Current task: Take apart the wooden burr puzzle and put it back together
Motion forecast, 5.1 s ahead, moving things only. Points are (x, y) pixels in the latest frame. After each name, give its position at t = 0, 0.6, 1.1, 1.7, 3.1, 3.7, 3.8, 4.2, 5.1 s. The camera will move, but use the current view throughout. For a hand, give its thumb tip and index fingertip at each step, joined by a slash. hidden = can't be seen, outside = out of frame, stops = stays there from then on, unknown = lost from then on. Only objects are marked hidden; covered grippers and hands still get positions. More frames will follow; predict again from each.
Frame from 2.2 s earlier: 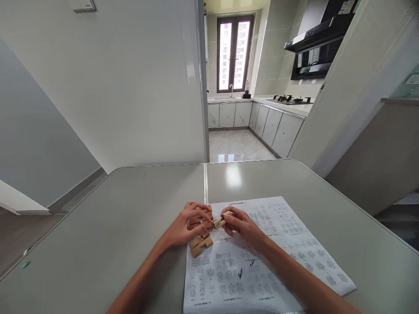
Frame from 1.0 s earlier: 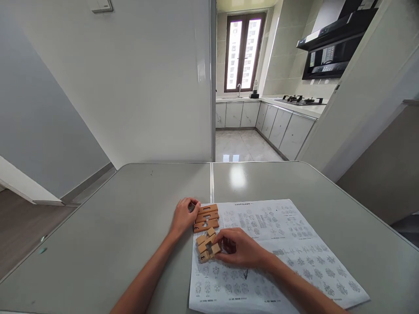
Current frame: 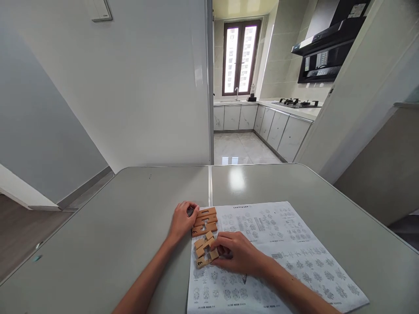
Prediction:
left hand: (198, 206)/(198, 210) (198, 206)/(198, 210) (198, 207)/(198, 210) (198, 207)/(198, 209) (198, 207)/(198, 209) (198, 207)/(198, 210) (198, 207)/(198, 210) (198, 207)/(198, 210) (204, 233)/(206, 209)
right hand: (216, 262)/(212, 253) (220, 233)/(224, 241) stops

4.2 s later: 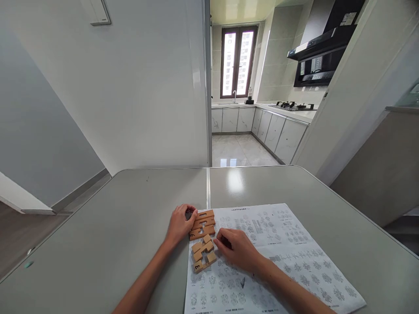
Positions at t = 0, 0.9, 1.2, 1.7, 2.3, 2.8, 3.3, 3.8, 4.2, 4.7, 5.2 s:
dark slotted wooden burr puzzle pieces: (203, 223) (204, 222) (203, 222) (204, 222) (204, 220) (205, 221) (206, 221) (206, 220) stops
left hand: (196, 210)/(196, 213) (202, 237)/(204, 213) (201, 240)/(204, 212) (202, 239)/(205, 212) (204, 235)/(205, 212) (205, 233)/(206, 210) (205, 233)/(207, 218) (205, 232)/(207, 214) (207, 232)/(209, 214) (203, 222)/(209, 215) (206, 224)/(210, 217)

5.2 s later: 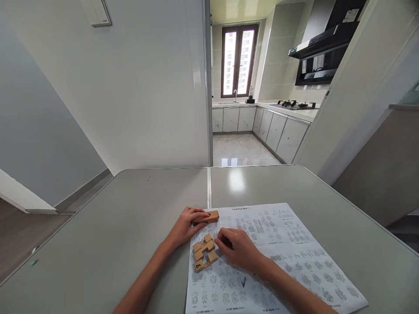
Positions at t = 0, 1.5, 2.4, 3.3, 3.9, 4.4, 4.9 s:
dark slotted wooden burr puzzle pieces: (209, 217) (219, 223) (213, 208) (223, 208) (225, 212) (225, 214) (223, 215)
left hand: (207, 224)/(211, 216) (217, 227)/(222, 223) (198, 205)/(205, 202) (210, 215)/(213, 213) (213, 219)/(216, 217) stops
right hand: (218, 239)/(223, 247) (229, 213)/(219, 222) (227, 219)/(227, 224) (231, 213)/(232, 216) (229, 218)/(237, 225) (228, 221)/(239, 230) (229, 223)/(239, 232)

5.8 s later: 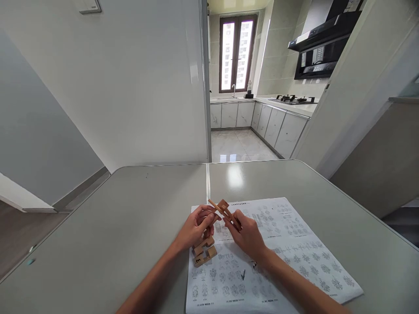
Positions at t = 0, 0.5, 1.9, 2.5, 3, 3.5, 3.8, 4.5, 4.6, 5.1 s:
dark slotted wooden burr puzzle pieces: (222, 211) (219, 211) (214, 209) (216, 212) (218, 212) (219, 208) (218, 211) (251, 194) (257, 195) (266, 196)
left hand: (215, 214)/(215, 213) (215, 212)/(213, 215) (210, 209)/(211, 215) (212, 214)/(215, 217) (221, 228)/(224, 226) (218, 223)/(212, 216) (216, 222)/(207, 220) (198, 200)/(196, 210) (198, 200)/(196, 209) (202, 203)/(199, 211)
right hand: (227, 221)/(237, 228) (225, 220)/(232, 225) (226, 217)/(223, 212) (226, 217)/(221, 215) (227, 214)/(222, 216) (228, 214)/(223, 220) (225, 219)/(222, 228) (249, 199)/(253, 200) (252, 198)/(256, 198) (260, 194)/(263, 198)

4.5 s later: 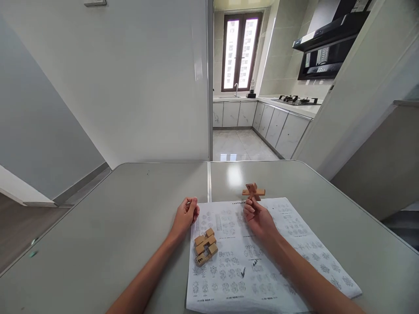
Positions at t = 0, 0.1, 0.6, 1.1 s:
dark slotted wooden burr puzzle pieces: (253, 193) (258, 194) (268, 195) (269, 196)
right hand: (250, 198)/(254, 199) (253, 197)/(257, 197) (261, 193)/(264, 197) (242, 199)/(243, 207)

